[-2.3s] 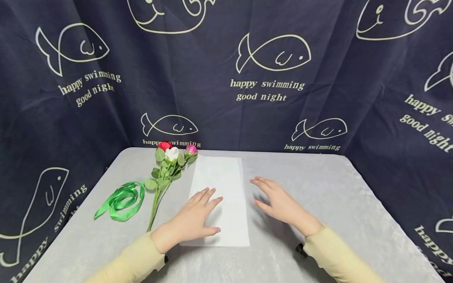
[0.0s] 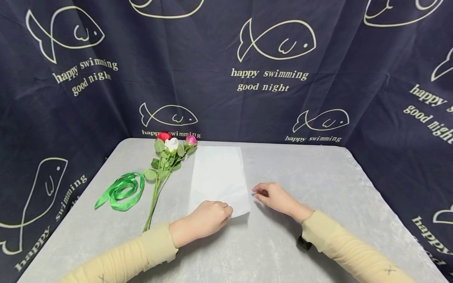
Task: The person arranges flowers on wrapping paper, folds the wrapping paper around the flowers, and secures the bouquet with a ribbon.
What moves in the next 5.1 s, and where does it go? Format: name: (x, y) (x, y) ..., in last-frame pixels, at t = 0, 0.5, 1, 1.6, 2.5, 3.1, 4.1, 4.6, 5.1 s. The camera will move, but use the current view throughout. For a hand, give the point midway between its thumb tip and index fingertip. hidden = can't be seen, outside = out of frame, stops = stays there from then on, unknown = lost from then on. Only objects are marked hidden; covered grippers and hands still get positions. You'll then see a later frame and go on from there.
white wrapping paper: (218, 185) (222, 185) (221, 186) (229, 188) (246, 191) (239, 187) (238, 189) (241, 193) (240, 196)
left hand: (231, 218) (236, 217) (236, 217) (237, 213) (214, 215) (202, 220) (204, 220) (211, 236) (218, 239)
right hand: (258, 195) (255, 193) (251, 195) (259, 195) (282, 193) (291, 190) (294, 187) (293, 180) (292, 174)

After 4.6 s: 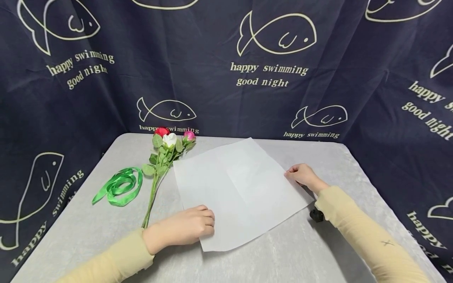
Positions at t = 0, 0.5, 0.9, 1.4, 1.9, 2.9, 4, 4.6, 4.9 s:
white wrapping paper: (240, 189) (239, 192) (238, 192) (238, 192) (237, 193) (232, 193) (233, 197) stops
left hand: (210, 232) (217, 235) (216, 191) (210, 196) (210, 198) (207, 205) (206, 214) (206, 217) (203, 212)
right hand: (292, 177) (291, 170) (279, 179) (271, 204) (271, 205) (273, 200) (275, 200) (276, 200) (274, 196)

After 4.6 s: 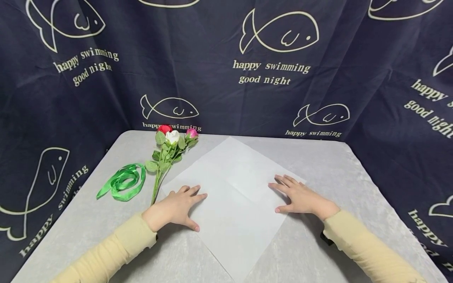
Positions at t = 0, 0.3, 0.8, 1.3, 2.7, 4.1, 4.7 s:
red rose: (160, 163) (160, 163) (160, 163) (160, 163) (159, 165) (162, 158) (184, 153)
left hand: (207, 212) (204, 208) (189, 188) (171, 177) (161, 178) (165, 165) (187, 158)

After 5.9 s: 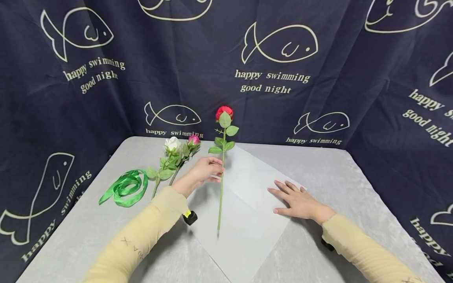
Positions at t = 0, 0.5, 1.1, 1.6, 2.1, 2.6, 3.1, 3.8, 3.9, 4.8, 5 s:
red rose: (223, 164) (234, 169) (242, 176) (244, 179) stops
left hand: (228, 168) (239, 173) (248, 181) (250, 183) (250, 185) (247, 184) (238, 179) (213, 171) (210, 170) (172, 174) (166, 176)

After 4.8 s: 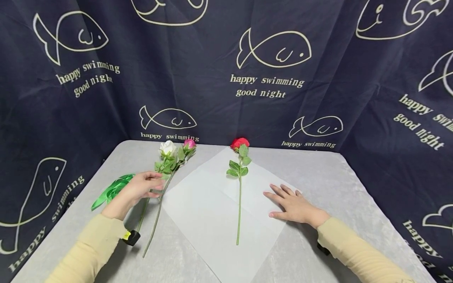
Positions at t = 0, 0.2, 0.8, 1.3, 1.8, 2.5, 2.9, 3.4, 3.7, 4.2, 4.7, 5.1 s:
white rose: (154, 186) (154, 186) (152, 186) (153, 186) (154, 184) (153, 174) (157, 166) (170, 159) (179, 159) (197, 162) (210, 167) (219, 172)
left hand: (167, 178) (161, 180) (153, 191) (154, 193) (156, 189) (155, 180) (160, 173) (172, 166) (182, 165) (201, 168) (215, 173) (224, 175)

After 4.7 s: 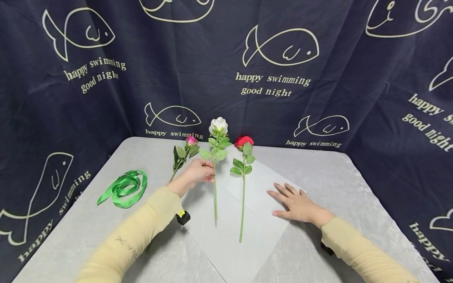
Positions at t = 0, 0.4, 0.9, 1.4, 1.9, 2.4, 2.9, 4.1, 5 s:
white rose: (214, 165) (224, 170) (229, 175) (229, 177) (230, 178) (227, 182) stops
left hand: (219, 171) (228, 173) (234, 179) (234, 181) (234, 183) (232, 182) (225, 173) (187, 165) (171, 180)

